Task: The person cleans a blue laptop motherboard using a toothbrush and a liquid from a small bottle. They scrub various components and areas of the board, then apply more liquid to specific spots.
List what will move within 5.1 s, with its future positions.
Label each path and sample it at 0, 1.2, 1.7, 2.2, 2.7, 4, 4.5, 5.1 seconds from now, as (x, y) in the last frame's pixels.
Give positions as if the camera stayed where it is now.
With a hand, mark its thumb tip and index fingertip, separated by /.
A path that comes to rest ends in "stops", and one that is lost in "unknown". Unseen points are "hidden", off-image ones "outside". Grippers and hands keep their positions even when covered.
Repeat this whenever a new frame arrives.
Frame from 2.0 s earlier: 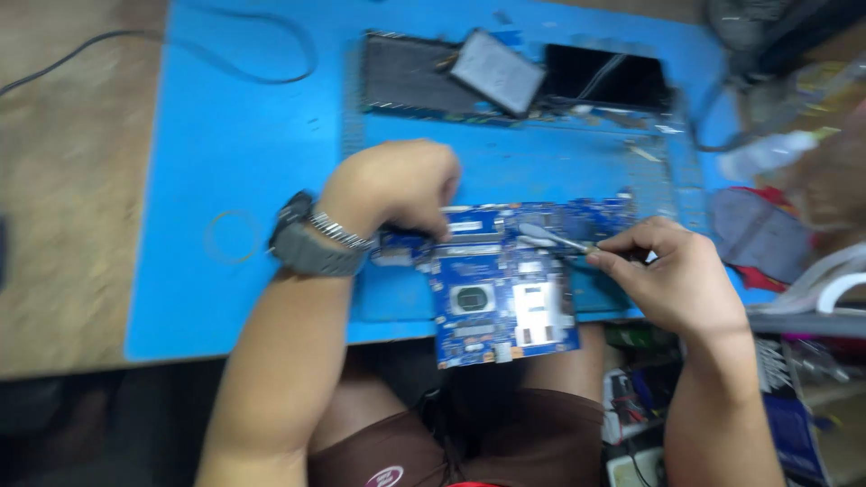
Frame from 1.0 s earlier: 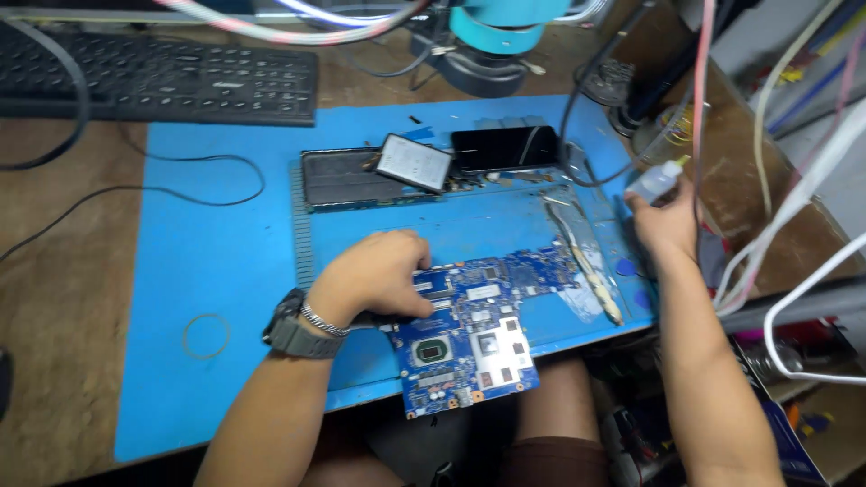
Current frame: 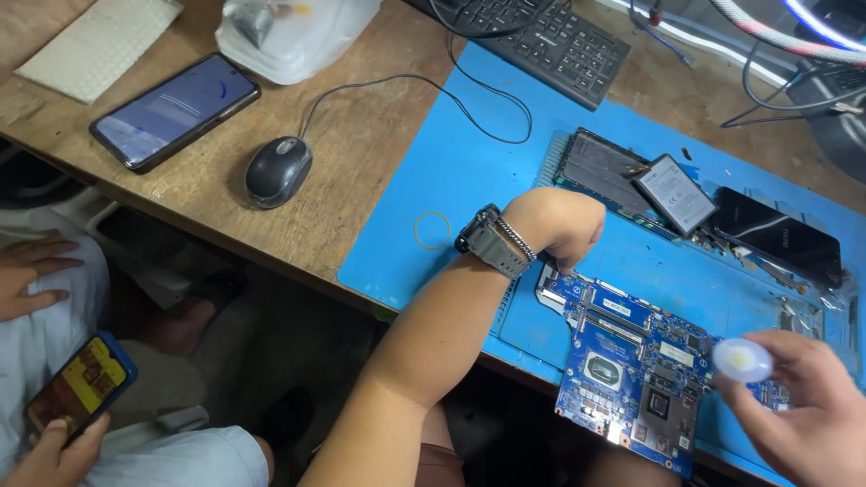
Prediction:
small translucent squeeze bottle: (743, 360) (673, 316) (646, 302) (635, 297) (633, 299) (644, 306) (642, 321) (668, 340)
left hand: (562, 271)/(565, 262) (564, 250)/(565, 261) (600, 205)/(612, 222) (639, 201)/(611, 204) (634, 201)/(626, 190) (631, 205)/(628, 194) stops
right hand: (718, 382)/(747, 339) (682, 344)/(690, 300) (652, 323)/(660, 283) (645, 319)/(644, 278) (643, 322)/(645, 280) (653, 326)/(654, 284) (655, 341)/(650, 302) (695, 365)/(681, 320)

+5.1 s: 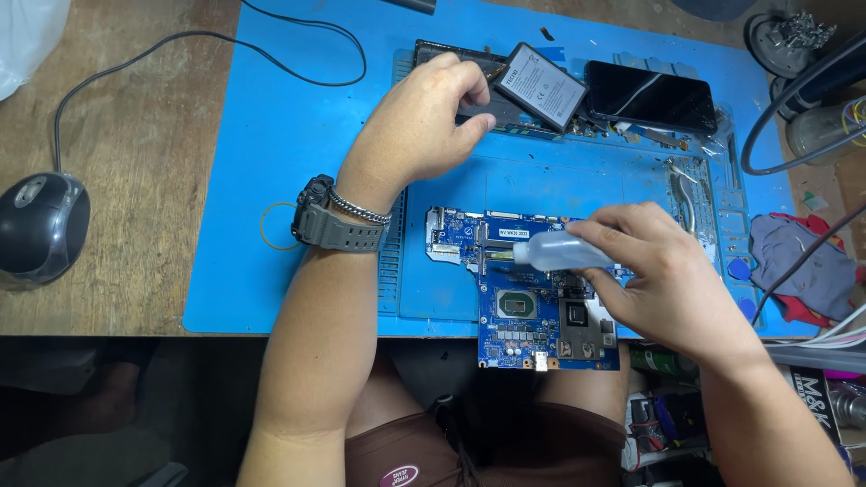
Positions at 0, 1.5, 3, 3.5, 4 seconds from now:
small translucent squeeze bottle: (562, 252) (567, 242) (532, 213) (526, 211) (527, 222)
right hand: (594, 266)/(569, 226) (599, 256)/(572, 221) (552, 229)/(541, 191) (542, 227)/(535, 188) (545, 235)/(534, 199)

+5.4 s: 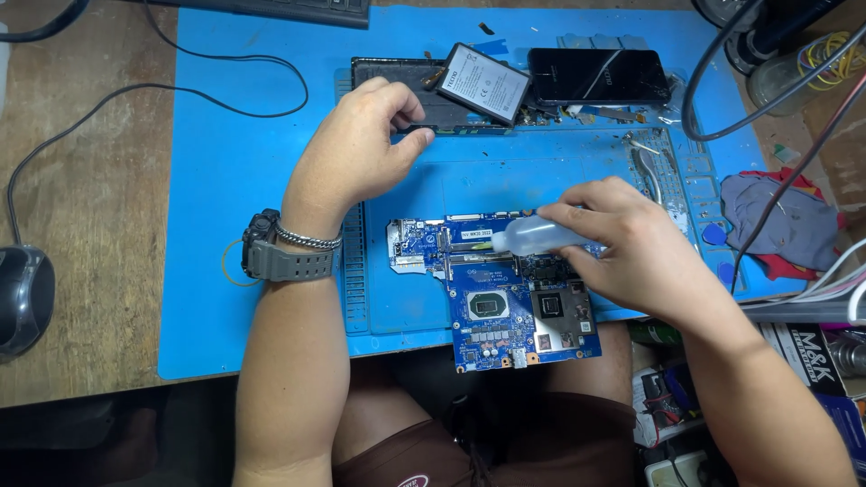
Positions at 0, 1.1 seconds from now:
small translucent squeeze bottle: (540, 235) (581, 254)
right hand: (567, 246)/(538, 214) (611, 263)/(589, 234)

